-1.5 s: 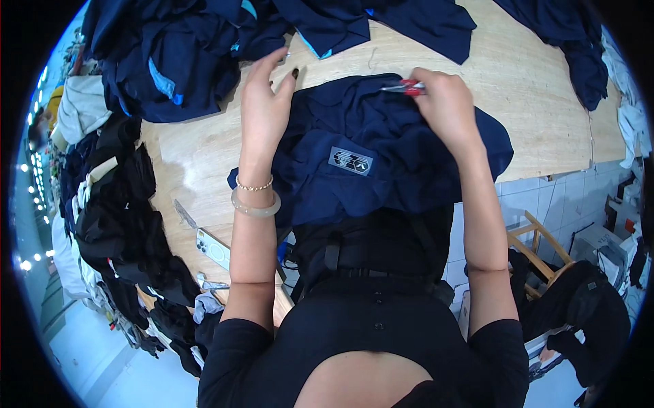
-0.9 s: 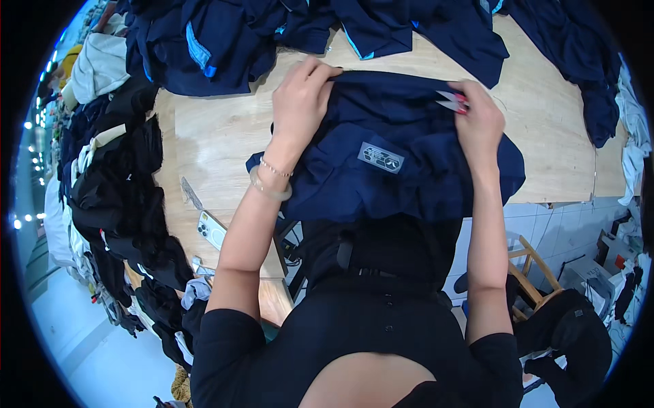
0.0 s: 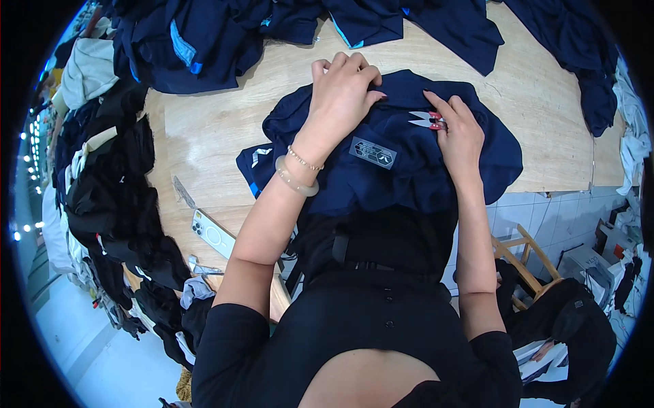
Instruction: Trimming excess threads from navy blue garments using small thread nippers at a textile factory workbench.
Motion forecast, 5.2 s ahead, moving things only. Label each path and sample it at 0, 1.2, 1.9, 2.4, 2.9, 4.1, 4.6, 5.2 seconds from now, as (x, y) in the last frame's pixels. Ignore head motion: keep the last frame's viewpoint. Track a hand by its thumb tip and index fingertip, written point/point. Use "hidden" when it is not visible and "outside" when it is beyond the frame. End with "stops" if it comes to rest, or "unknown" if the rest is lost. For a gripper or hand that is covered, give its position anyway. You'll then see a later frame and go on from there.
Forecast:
navy blue trousers: (393, 148) (385, 146) (384, 147) (388, 147) (389, 144) (383, 140) (384, 139) (380, 148)
red thread nippers: (431, 120) (392, 89) (423, 79) (422, 96) (452, 83) (451, 94) (457, 78) (360, 101)
left hand: (375, 91)/(371, 82) (366, 74)/(361, 75) (365, 90)/(364, 82) (375, 80)/(380, 70) (365, 77)/(382, 64) (296, 76)/(292, 72) (313, 92)/(312, 92) (327, 122)/(325, 120)
right hand: (443, 122)/(429, 93) (394, 91)/(404, 85) (420, 85)/(428, 78) (419, 106)/(430, 90) (416, 102)/(437, 79) (444, 98)/(449, 82) (452, 85)/(446, 84) (357, 91)/(363, 114)

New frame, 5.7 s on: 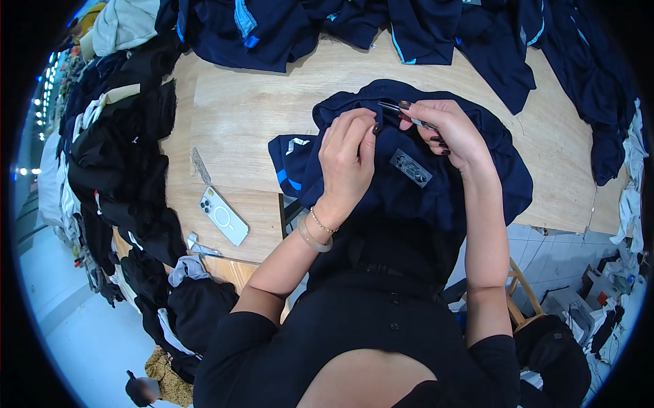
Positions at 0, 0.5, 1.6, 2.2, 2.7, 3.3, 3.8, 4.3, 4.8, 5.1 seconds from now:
navy blue trousers: (414, 163) (414, 163) (404, 159) (399, 159) (387, 163) (390, 164) (396, 161) (393, 159) stops
red thread nippers: (408, 115) (406, 111) (512, 126) (468, 128) (353, 93) (360, 88) (351, 73) (356, 72) (343, 73) (343, 73)
left hand: (371, 128)/(371, 124) (377, 130)/(379, 126) (300, 179)/(301, 174) (311, 105)/(313, 105) (306, 105)/(312, 104) (324, 98)/(330, 94) (333, 103)/(328, 94) (317, 91)/(322, 93) stops
right hand: (405, 106)/(406, 126) (404, 100)/(406, 122) (515, 125)/(500, 121) (459, 125)/(456, 123) (344, 104)/(351, 101) (347, 103)/(354, 87) (353, 92)/(350, 79) (354, 81)/(354, 65) (348, 77)/(340, 65) (350, 79)/(341, 66)

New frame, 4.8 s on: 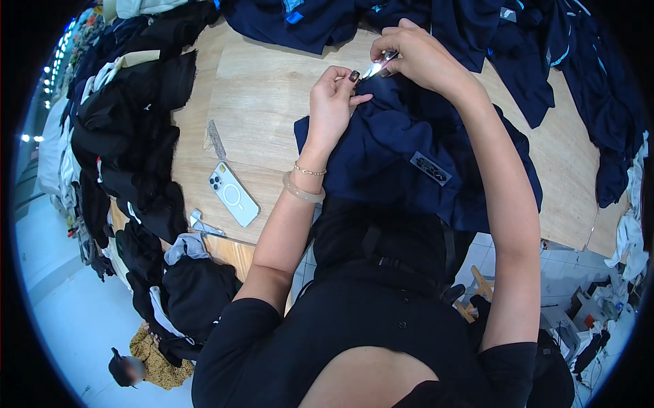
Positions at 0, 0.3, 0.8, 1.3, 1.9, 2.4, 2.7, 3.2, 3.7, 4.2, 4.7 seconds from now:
red thread nippers: (380, 64) (381, 64) (379, 67) (378, 67) (371, 71) (449, 50) (523, 106) (462, 91) (410, 45) (427, 77) (424, 102)
left hand: (352, 75)/(357, 77) (352, 74)/(357, 76) (353, 75)/(358, 76) (350, 71)/(354, 74) (352, 72)/(355, 72) (311, 82)/(316, 85) (370, 145)/(376, 132) (333, 96)/(336, 96) (354, 85)/(354, 85) (394, 93)/(389, 86) (408, 104)/(405, 79)
right hand: (385, 69)/(378, 56) (387, 70)/(379, 57) (383, 71)/(377, 59) (383, 71)/(380, 60) (380, 70)/(374, 62) (445, 57)/(441, 41) (517, 109)/(515, 96) (456, 97)/(458, 86) (402, 51)/(405, 45) (426, 83)/(429, 71) (415, 105)/(412, 82)

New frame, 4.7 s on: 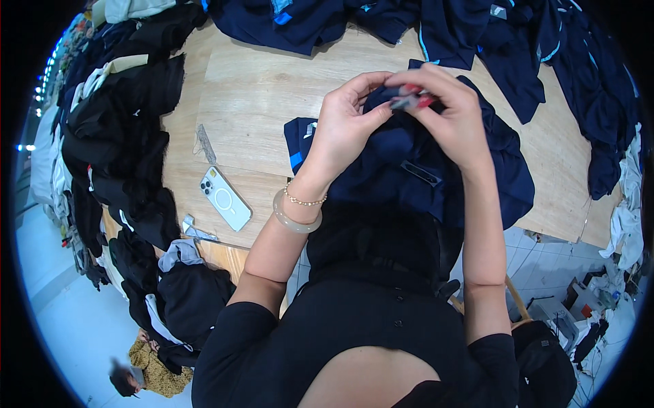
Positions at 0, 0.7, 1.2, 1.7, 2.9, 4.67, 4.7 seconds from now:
navy blue trousers: (414, 158) (420, 154) (426, 155) (478, 161) (423, 149) (429, 154) (429, 154)
red thread nippers: (414, 101) (439, 95) (454, 88) (582, 180) (524, 160) (562, 178) (557, 173)
left hand: (397, 103)/(394, 78) (405, 104)/(390, 65) (382, 94)/(381, 63) outside (356, 87)/(354, 86) (311, 58)/(319, 54) (327, 68)/(332, 63)
right hand: (404, 104)/(401, 81) (431, 103)/(451, 96) (466, 96)/(475, 92) (573, 178)/(569, 167) (513, 147)/(503, 149) (553, 163)/(547, 156) (546, 158)/(540, 151)

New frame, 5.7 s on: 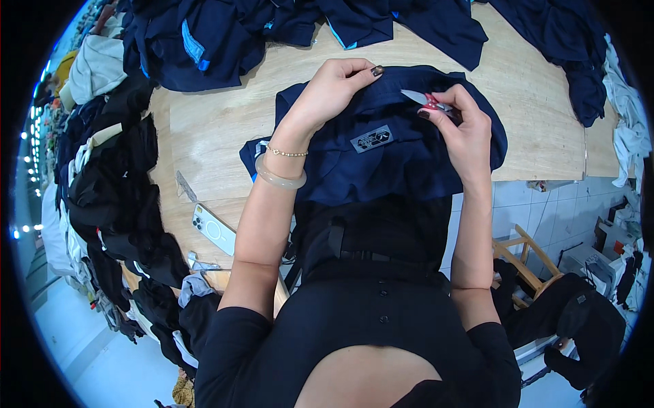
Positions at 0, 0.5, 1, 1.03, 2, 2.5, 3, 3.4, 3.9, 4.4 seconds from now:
navy blue trousers: (383, 141) (382, 141) (382, 141) (382, 141) (380, 137) (382, 139) (374, 114) (371, 107) (367, 122) (366, 120)
red thread nippers: (429, 101) (420, 94) (421, 95) (422, 95) (523, 114) (475, 83) (510, 93) (511, 94) (525, 95) (518, 87)
left hand: (376, 76)/(378, 79) (379, 75)/(382, 77) (382, 73)/(382, 84) (382, 72)/(382, 84) (266, 73)/(274, 73) (301, 133)/(297, 119) (206, 85)/(216, 73) (195, 92)/(206, 76) (203, 89)/(210, 63) (205, 85)/(214, 59)
right hand: (425, 109)/(438, 104) (416, 104)/(428, 95) (417, 103)/(430, 97) (418, 102)/(430, 98) (505, 105)/(503, 114) (459, 89)/(464, 94) (515, 78)/(507, 56) (515, 79)/(511, 61) (528, 86)/(515, 56) (522, 77)/(508, 55)

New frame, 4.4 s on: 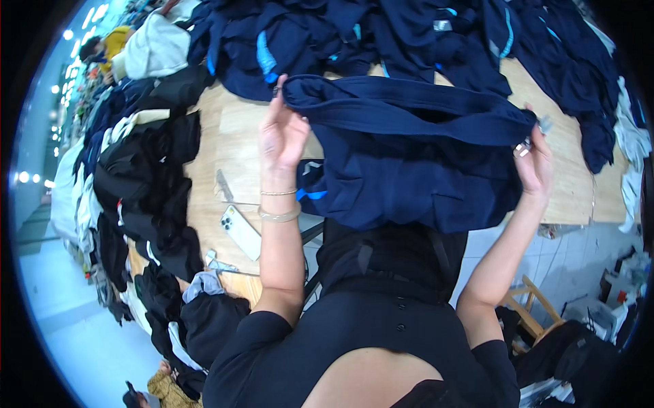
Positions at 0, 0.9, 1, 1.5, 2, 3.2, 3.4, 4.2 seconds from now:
navy blue trousers: (411, 153) (419, 111) (412, 122) (416, 132) (407, 162) (413, 156) stops
red thread nippers: (533, 137) (601, 71) (571, 73) (534, 148) (489, 206) (495, 209) (456, 187) (523, 176)
left hand: (275, 94)/(285, 74) (246, 56)/(268, 54) (261, 57)/(276, 58) (277, 95)/(279, 94) (317, 164)/(311, 162) (380, 133)/(397, 122) (403, 142)/(403, 128) (338, 133)/(371, 122)
right hand: (538, 128)/(528, 108) (580, 81)/(571, 77) (563, 75)/(558, 76) (558, 124)/(552, 120) (497, 207)/(491, 191) (471, 200)/(469, 185) (430, 191)/(451, 161) (515, 175)/(519, 163)

